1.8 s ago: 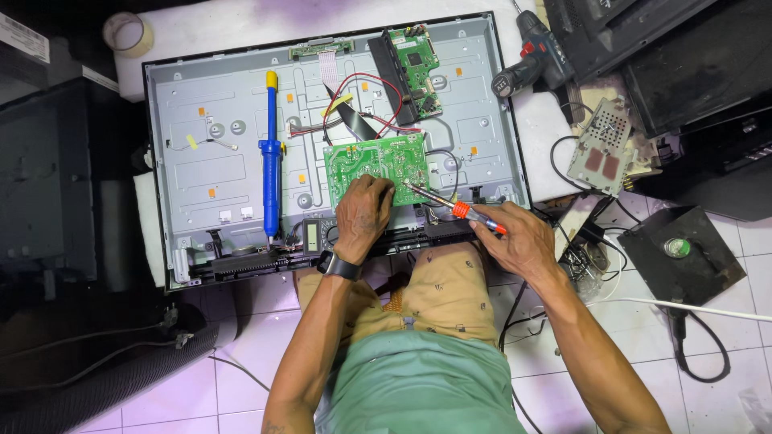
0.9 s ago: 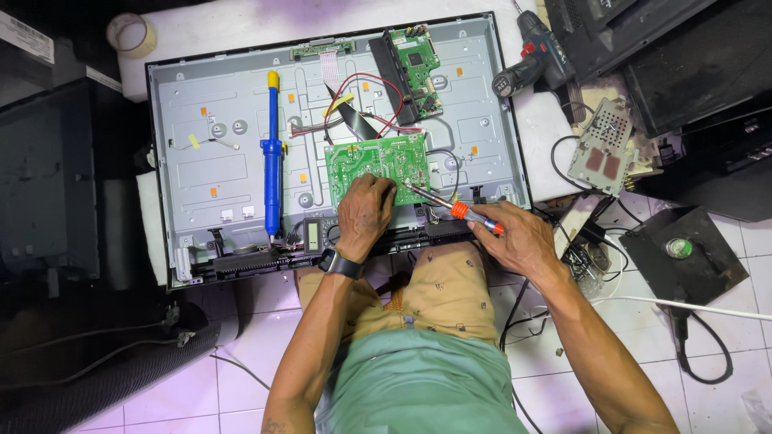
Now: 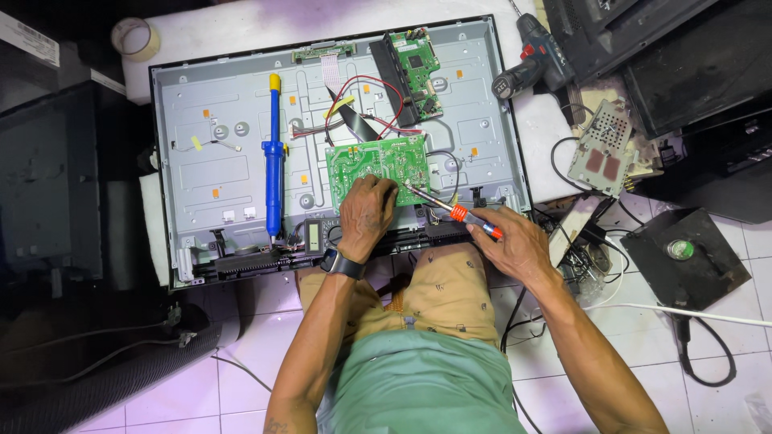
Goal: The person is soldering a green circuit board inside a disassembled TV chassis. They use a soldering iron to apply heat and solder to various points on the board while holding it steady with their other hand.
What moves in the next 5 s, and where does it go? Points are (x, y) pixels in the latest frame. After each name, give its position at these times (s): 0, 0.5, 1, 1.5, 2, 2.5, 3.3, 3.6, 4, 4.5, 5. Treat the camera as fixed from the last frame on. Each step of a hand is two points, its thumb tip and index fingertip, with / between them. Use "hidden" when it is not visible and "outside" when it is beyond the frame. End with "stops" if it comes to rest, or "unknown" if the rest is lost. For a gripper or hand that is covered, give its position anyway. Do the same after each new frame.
soldering iron with orange collar: (458, 213) (457, 217) (457, 218) (451, 226) (448, 228) (449, 226) (452, 224) stops
left hand: (394, 190)/(393, 191) (393, 190)/(391, 191) (394, 190)/(391, 190) (395, 191)/(392, 191) (395, 190)/(393, 191) (396, 191)/(393, 191) (397, 189)/(396, 191) (395, 187)/(392, 189) (389, 198)/(382, 194) (382, 202)/(380, 201) (381, 203)/(375, 205)
right hand: (474, 229)/(472, 213) (473, 234)/(472, 216) (471, 232)/(472, 216) (461, 243)/(463, 227) (458, 246)/(461, 230) (459, 243)/(461, 227) (464, 238)/(464, 223) (464, 238)/(465, 222) (466, 237)/(466, 220) stops

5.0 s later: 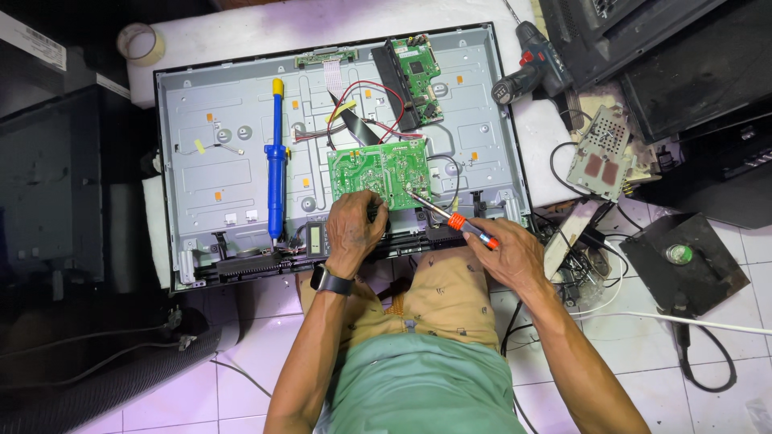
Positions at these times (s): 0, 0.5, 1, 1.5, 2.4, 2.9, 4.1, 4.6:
soldering iron with orange collar: (456, 222) (460, 214) (463, 210) (470, 202) (466, 191) stops
right hand: (470, 237)/(470, 222) (475, 228)/(474, 213) (478, 222)/(477, 207) (482, 212)/(487, 200) (481, 199)/(483, 189) stops

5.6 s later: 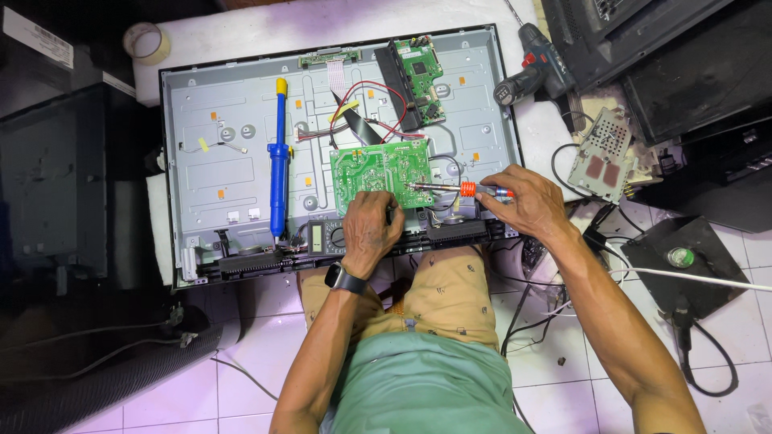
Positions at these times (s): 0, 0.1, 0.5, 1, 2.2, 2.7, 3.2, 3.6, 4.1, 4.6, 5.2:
left hand: (397, 210)/(393, 212) (394, 207)/(390, 209) (393, 199)/(389, 201) (395, 196)/(390, 198) (401, 225)/(399, 225) (403, 225)/(399, 226) (403, 224)/(399, 228) (403, 224)/(398, 228) (394, 207)/(391, 212) (397, 197)/(392, 200) (398, 197)/(394, 202)

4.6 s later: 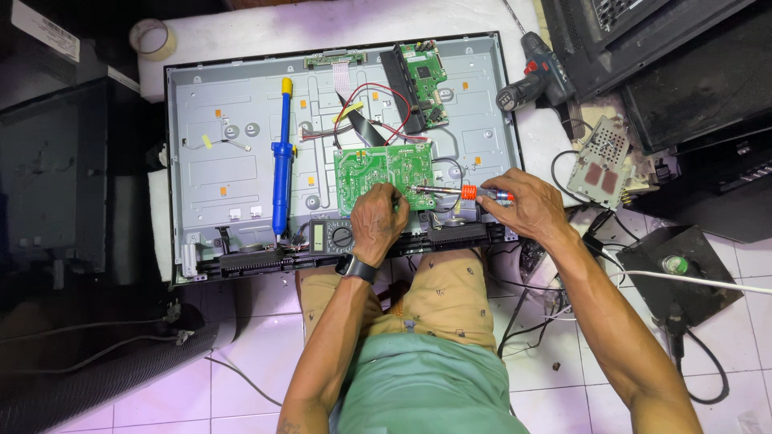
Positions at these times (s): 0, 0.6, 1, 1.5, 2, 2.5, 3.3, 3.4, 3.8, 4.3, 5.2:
left hand: (400, 198)/(395, 200) (401, 198)/(397, 202) (402, 197)/(397, 202) (402, 197)/(397, 201) (403, 198)/(396, 203) (402, 198)/(395, 203) (396, 213)/(389, 211) (394, 214)/(384, 213) (376, 210)/(367, 212) (376, 209)/(376, 209) (392, 201)/(391, 203)

